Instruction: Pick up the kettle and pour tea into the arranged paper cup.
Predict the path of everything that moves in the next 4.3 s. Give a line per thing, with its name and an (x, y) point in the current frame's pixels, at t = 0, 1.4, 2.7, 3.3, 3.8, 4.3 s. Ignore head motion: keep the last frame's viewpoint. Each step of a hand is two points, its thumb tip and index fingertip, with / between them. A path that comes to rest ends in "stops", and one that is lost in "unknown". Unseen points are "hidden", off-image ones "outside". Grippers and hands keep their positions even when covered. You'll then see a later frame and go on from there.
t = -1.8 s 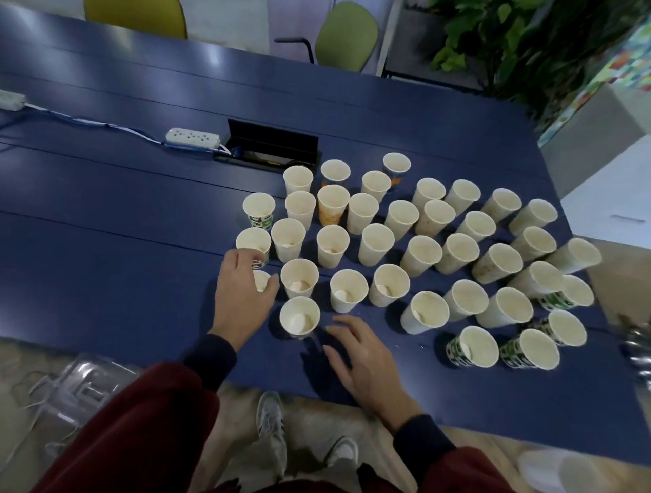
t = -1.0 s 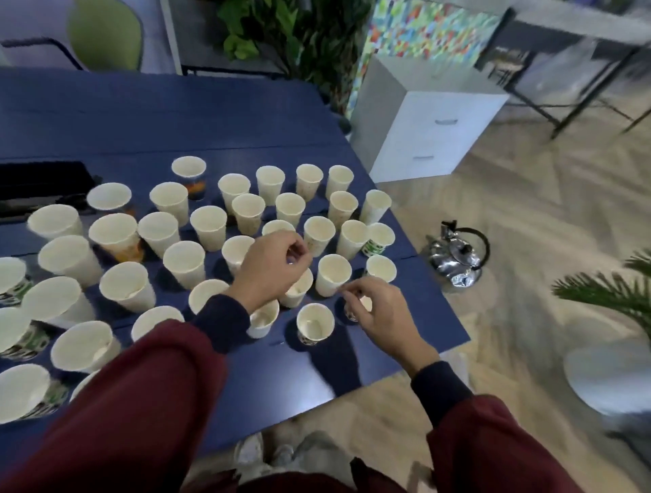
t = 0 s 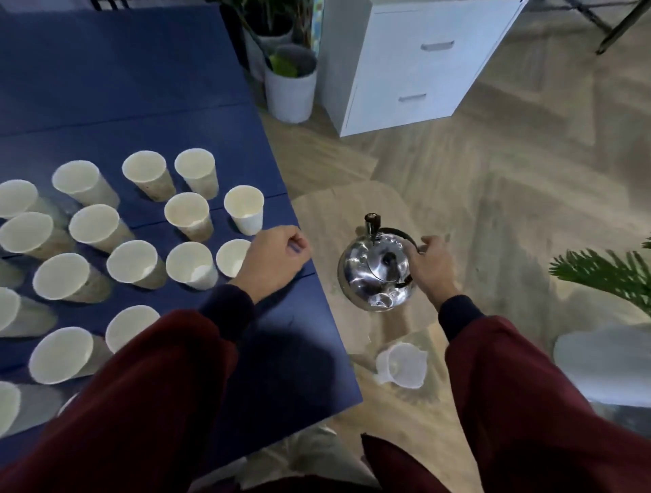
steel kettle: (376, 270) (359, 287) (327, 245) (327, 250) (325, 247) (316, 216)
green patterned paper cup: (234, 258) (234, 258) (256, 254) (253, 256) stops
left hand: (306, 248)/(304, 250) (330, 240)/(315, 241) (265, 267)/(240, 252) (264, 265)/(240, 252) (265, 273)/(242, 243) (241, 214)/(226, 178)
right hand: (402, 242)/(421, 243) (370, 225)/(394, 258) (301, 193)/(332, 206) (293, 201)/(330, 210) (297, 193)/(332, 208) (299, 140)/(329, 169)

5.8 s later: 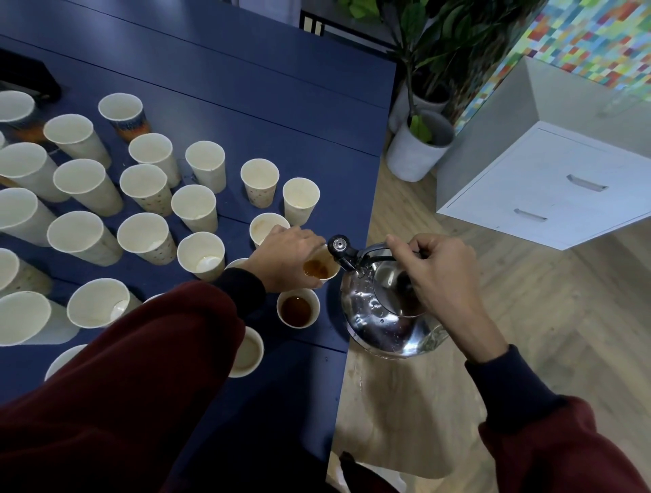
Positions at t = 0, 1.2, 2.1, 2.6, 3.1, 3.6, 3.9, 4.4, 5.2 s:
steel kettle: (392, 305) (344, 269) (351, 230) (383, 202) (389, 224) (395, 231) (394, 234) (393, 226) (327, 384)
speckled paper cup: (267, 229) (278, 238) (272, 244) stops
white paper cup: (300, 199) (300, 199) (300, 199) (308, 199) (324, 218) stops
left hand: (324, 281)/(322, 245) (278, 255)/(272, 223) (277, 203)/(277, 184) (305, 208)/(301, 184) (324, 233)/(322, 202) (327, 233)/(326, 201) (329, 232)/(325, 203) (327, 230)/(324, 189) (239, 334)/(225, 309)
right hand: (391, 233)/(410, 272) (340, 179)/(363, 219) (402, 120)/(408, 174) (408, 125)/(425, 167) (395, 158)/(414, 190) (396, 167)/(411, 197) (395, 168)/(410, 199) (410, 154)/(427, 193) (362, 283)/(374, 316)

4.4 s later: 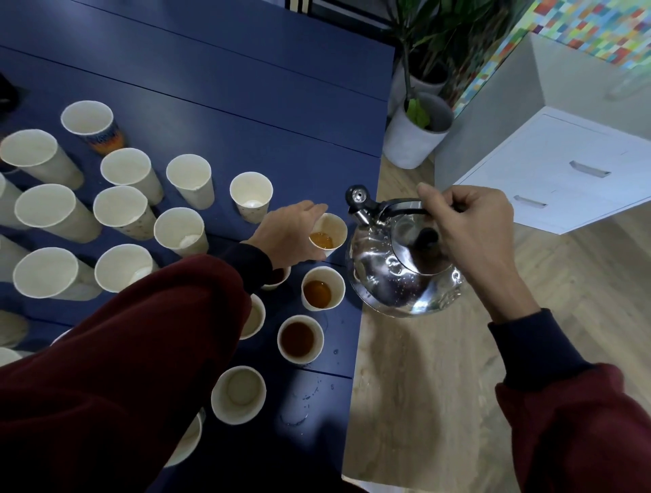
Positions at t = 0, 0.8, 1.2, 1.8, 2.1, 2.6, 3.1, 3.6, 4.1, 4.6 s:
steel kettle: (405, 262) (342, 483) outside outside outside outside outside outside outside outside
green patterned paper cup: (238, 395) (238, 395) (237, 399) (246, 394) (262, 399) (279, 402) (264, 413) stops
green patterned paper cup: (184, 440) (184, 440) (184, 440) (184, 440) (184, 440) (184, 440) (184, 440) (180, 423) (200, 435) (197, 433)
left hand: (328, 254)/(323, 206) (237, 389)/(220, 359) (239, 436)/(223, 382) (251, 424)/(232, 369) (269, 424)/(250, 374) (287, 427)/(270, 373) (219, 446)/(200, 400) (188, 465)/(153, 420) (202, 473)/(180, 429) (197, 474)/(176, 429)
right hand: (423, 181)/(443, 226) (384, 387)/(395, 403) (307, 470)/outside (304, 456)/(322, 492) (320, 457)/outside (353, 451)/outside (354, 465)/outside outside outside outside

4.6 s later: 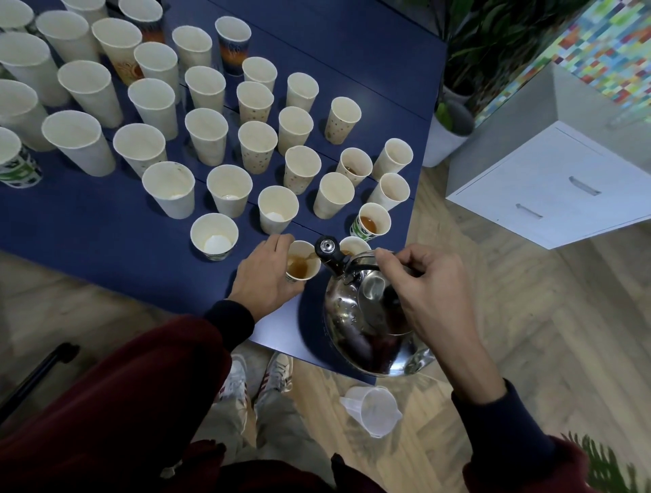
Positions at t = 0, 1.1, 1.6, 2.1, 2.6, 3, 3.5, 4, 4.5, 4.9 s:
steel kettle: (378, 319) (436, 222) (442, 206) (437, 210) (437, 208) (441, 175) (449, 92) (444, 100) (449, 122) (448, 129)
green patterned paper cup: (300, 261) (330, 229) (321, 236) stops
white paper cup: (333, 194) (333, 194) (340, 193) (349, 196) (347, 195) (348, 192) stops
speckled paper cup: (342, 119) (342, 119) (342, 119) (342, 119) (342, 119) (342, 119) (350, 113) (358, 134) (368, 141) (368, 141)
left hand: (304, 282)/(292, 248) (347, 233)/(322, 209) (349, 205)/(335, 176) (353, 200)/(345, 172) (352, 203)/(343, 172) (363, 190)/(345, 163) (355, 116)/(341, 87) (359, 136)/(355, 112) (373, 142)/(371, 119) (374, 142)/(372, 121)
right hand: (379, 248)/(394, 282) (472, 146)/(479, 188) (454, 135)/(465, 168) (443, 146)/(451, 174) (446, 143)/(453, 173) (477, 103)/(483, 140) (497, 13)/(500, 51) (467, 33)/(472, 63) (463, 58)/(469, 87) (458, 70)/(463, 96)

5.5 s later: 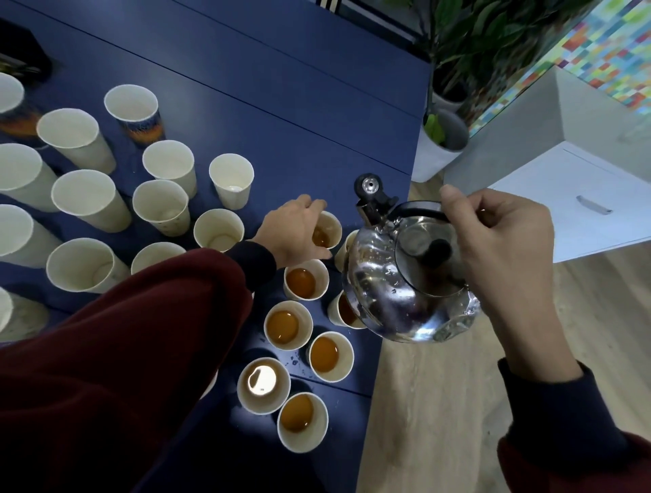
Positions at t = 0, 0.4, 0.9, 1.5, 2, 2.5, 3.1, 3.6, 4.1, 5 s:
steel kettle: (411, 276) (392, 343) outside outside outside outside outside (291, 440) (321, 419) (322, 430)
white paper cup: (184, 383) (184, 383) (181, 389) (193, 392) (200, 398) (197, 399) stops
speckled paper cup: (230, 294) (230, 294) (230, 294) (230, 294) (230, 294) (230, 294) (230, 294) (237, 292) (236, 308) (237, 310)
left hand: (334, 249)/(323, 204) (276, 250)/(259, 228) (196, 402)/(167, 341) (194, 411)/(180, 369) (194, 431)/(185, 383) (196, 422)/(185, 373) (172, 360)/(165, 328) (234, 325)/(219, 268) (238, 340)/(226, 294) (242, 341)/(232, 291)
right hand: (449, 185)/(460, 238) (442, 253)/(438, 271) (298, 474)/(320, 491) (245, 485)/outside outside outside outside (316, 321)/(344, 373) (314, 301)/(339, 349) (316, 311)/(343, 358)

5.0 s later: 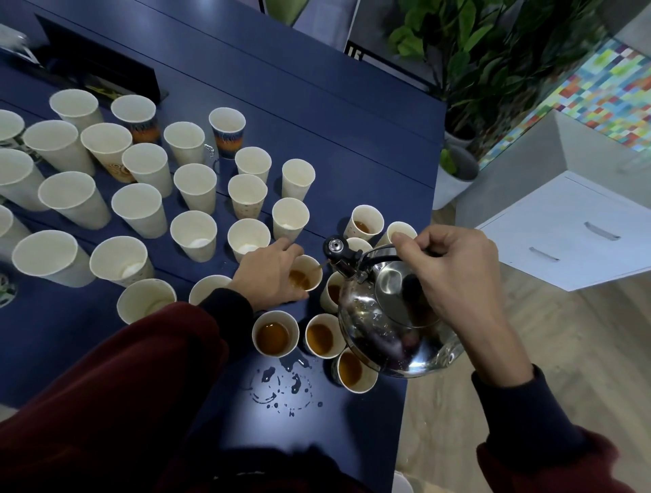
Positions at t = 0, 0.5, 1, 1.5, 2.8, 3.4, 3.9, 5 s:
steel kettle: (400, 316) (388, 289) (384, 242) (399, 255) (386, 227) (392, 227) (402, 224) (399, 217)
white paper cup: (290, 218) (290, 218) (296, 216) (319, 237) stops
white paper cup: (297, 178) (297, 178) (297, 178) (297, 178) (301, 175) (325, 198) (338, 207) (335, 204)
left hand: (311, 294)/(302, 257) (297, 250)/(289, 225) (301, 230)/(288, 200) (326, 255)/(321, 221) (303, 194)/(290, 168) (327, 212)/(322, 188) (344, 214)/(342, 194) (343, 216)/(336, 178)
right hand: (397, 232)/(414, 266) (392, 210)/(412, 245) (401, 165)/(414, 202) (400, 173)/(413, 206) (409, 151)/(420, 189) (401, 158)/(413, 189) (404, 156)/(415, 184) (403, 148)/(415, 177)

